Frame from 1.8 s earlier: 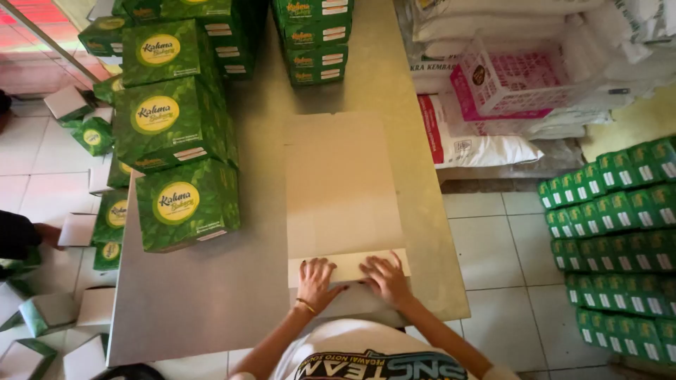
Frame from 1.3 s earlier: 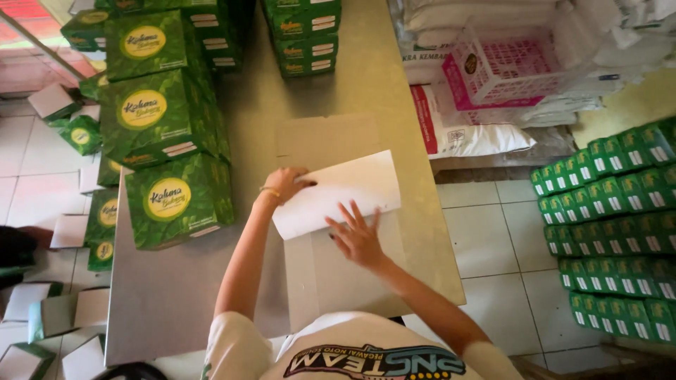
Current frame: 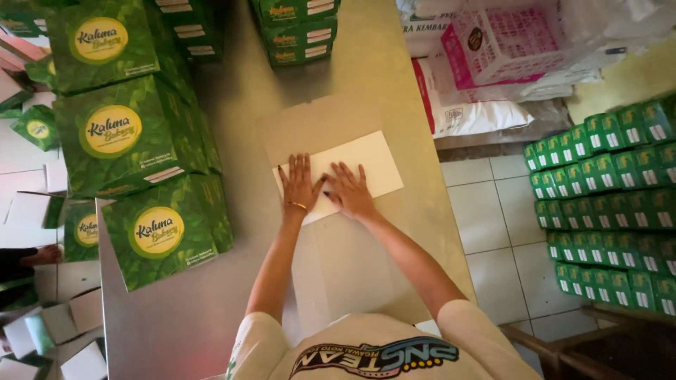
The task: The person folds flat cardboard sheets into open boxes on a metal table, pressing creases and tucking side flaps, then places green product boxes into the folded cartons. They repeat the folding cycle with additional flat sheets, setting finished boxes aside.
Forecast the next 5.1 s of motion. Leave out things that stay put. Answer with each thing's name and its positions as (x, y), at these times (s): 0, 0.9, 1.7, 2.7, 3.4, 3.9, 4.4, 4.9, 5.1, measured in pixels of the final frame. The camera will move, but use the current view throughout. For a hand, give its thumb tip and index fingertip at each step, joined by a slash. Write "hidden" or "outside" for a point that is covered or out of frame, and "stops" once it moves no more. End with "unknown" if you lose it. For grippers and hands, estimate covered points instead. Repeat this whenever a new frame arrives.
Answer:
cardboard box blank with green print: (340, 178) (354, 229) (347, 234) (309, 232) (313, 232) (312, 229) (329, 225) (342, 224) (347, 225)
left hand: (325, 178)/(307, 155) (332, 235)/(335, 228) (355, 250)/(362, 236) (340, 256)/(327, 230) (348, 254)/(335, 229) (296, 226)/(263, 210) (296, 224)/(278, 209) (321, 225)/(331, 224) (326, 225)/(331, 222)
right hand: (328, 193)/(326, 174) (399, 227)/(393, 245) (380, 237)/(380, 220) (342, 222)/(349, 210) (343, 213)/(359, 186) (344, 230)/(362, 201) (340, 232)/(364, 202) (370, 214)/(360, 219) (379, 213)/(371, 215)

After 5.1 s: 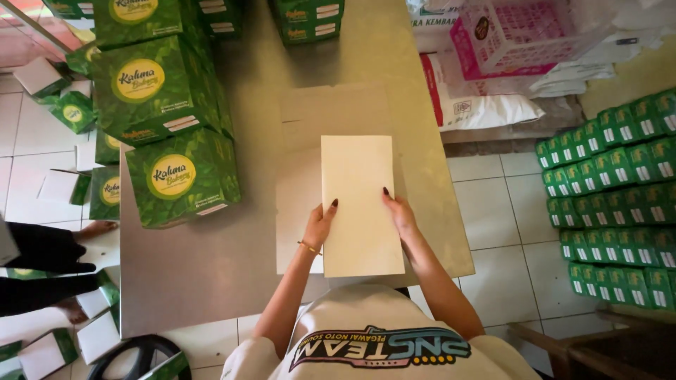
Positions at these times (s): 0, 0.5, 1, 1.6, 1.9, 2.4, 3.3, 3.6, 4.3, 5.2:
cardboard box blank with green print: (354, 206) (355, 210) (350, 210) (366, 173) (355, 169) (352, 166) (325, 158) (337, 178) (341, 176) (352, 150)
left hand: (334, 205)/(339, 203) (284, 211)/(279, 202) (293, 228)/(275, 214) (354, 249)/(330, 232) (351, 263)/(332, 242) (338, 246)/(335, 239) (340, 230)/(321, 198) (308, 227)/(299, 215) (308, 257)/(299, 272) (311, 245)/(309, 242)
right hand: (385, 194)/(378, 197) (402, 184)/(423, 164) (358, 233)/(352, 197) (350, 266)/(342, 230) (365, 266)/(351, 240) (370, 244)/(370, 242) (363, 225)/(347, 205) (366, 238)/(358, 213) (398, 233)/(407, 211) (394, 217)/(403, 213)

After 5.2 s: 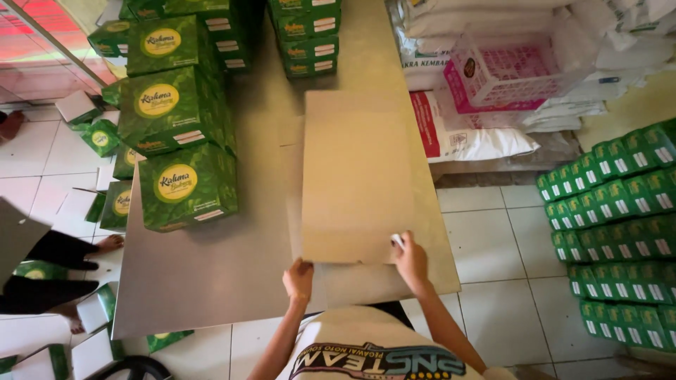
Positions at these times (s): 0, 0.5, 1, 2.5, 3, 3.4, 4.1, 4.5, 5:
cardboard box blank with green print: (356, 177) (361, 185) (325, 195) (333, 184) (327, 181) (331, 182) (335, 180) stops
left hand: (313, 268)/(312, 265) (302, 236)/(302, 231) (350, 267)/(317, 244) unknown
right hand: (395, 243)/(404, 239) (384, 247)/(387, 240) (355, 269)/(362, 236) (347, 271)/(349, 243) (348, 265)/(350, 249) (344, 264)/(345, 240) (342, 259)/(345, 231) (386, 221)/(397, 204) (386, 219)/(398, 203)

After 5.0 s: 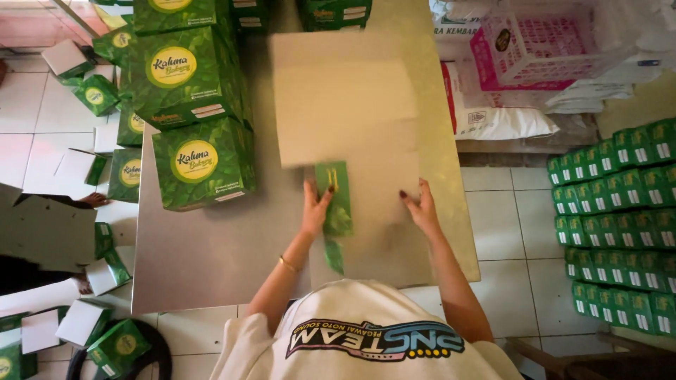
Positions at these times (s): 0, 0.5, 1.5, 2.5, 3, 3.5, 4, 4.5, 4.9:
cardboard box blank with green print: (354, 148) (342, 168) (355, 172) (355, 177) (353, 217) (359, 218) (360, 219) (368, 219) (403, 220)
left hand: (329, 191)/(312, 175) (337, 224)/(346, 201) (338, 209)/(339, 187) (347, 246)/(352, 206) (356, 246)/(357, 233) (359, 237)/(341, 204) (362, 241)/(345, 208) (355, 240)/(341, 210) (316, 213)/(305, 191)
right hand: (404, 192)/(417, 177) (386, 216)/(389, 198) (366, 202)/(370, 179) (375, 237)/(374, 225) (378, 259)/(376, 236) (362, 225)/(372, 205) (353, 175)/(367, 154) (348, 213)/(359, 193) (395, 222)/(407, 194)

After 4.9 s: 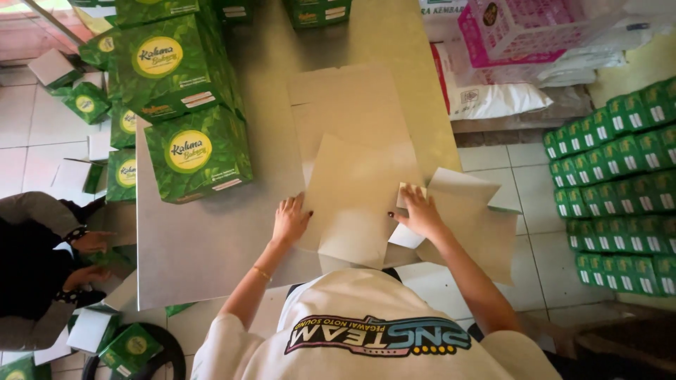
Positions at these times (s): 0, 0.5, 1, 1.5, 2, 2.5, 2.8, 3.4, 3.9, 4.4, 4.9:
cardboard box blank with green print: (399, 213) (405, 220) (401, 227) (403, 227) (405, 227) (406, 213) (403, 190) stops
left hand: (313, 211)/(301, 190) (333, 168)/(336, 156) (305, 174)/(322, 165) (324, 185)/(326, 183) (332, 187)/(329, 167) (351, 194)/(353, 174) (348, 179)/(349, 159) (346, 188)/(347, 166) (343, 186)/(345, 171) (347, 218)/(343, 175) (326, 262)/(318, 217)
right hand: (392, 216)/(402, 187) (368, 178)/(372, 149) (340, 191)/(337, 186) (366, 168)/(377, 133) (344, 226)/(347, 196) (358, 270)/(351, 232) (364, 261)/(360, 225) (368, 248)/(363, 239) (357, 212)/(345, 199) (349, 199)/(351, 172) (345, 203)/(351, 176)

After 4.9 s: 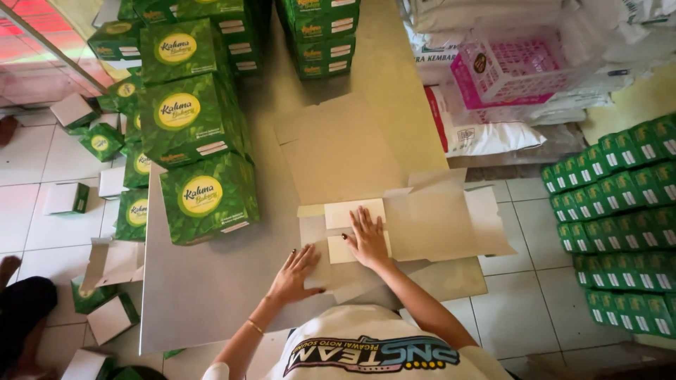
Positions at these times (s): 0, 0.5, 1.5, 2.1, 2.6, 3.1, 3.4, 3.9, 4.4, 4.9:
cardboard box blank with green print: (401, 226) (402, 229) (404, 229) (406, 231) (406, 232) (404, 229) (403, 228) (387, 201) (357, 183) (351, 189)
left hand: (327, 296)/(320, 250) (321, 289)/(321, 254) (332, 304)/(332, 268) (318, 272)/(311, 253) (319, 241)/(303, 220) (317, 237)/(302, 219) (316, 239)/(302, 221) (352, 292)/(345, 289) (353, 278)/(353, 266) (356, 256)/(354, 255)
right hand: (346, 236)/(352, 209) (347, 239)/(352, 211) (348, 237)/(354, 211) (348, 235)/(357, 210) (342, 225)/(355, 194) (354, 239)/(355, 217) (352, 286)/(352, 271) (364, 260)/(387, 239) (380, 241)/(379, 228) (373, 247)/(370, 254)

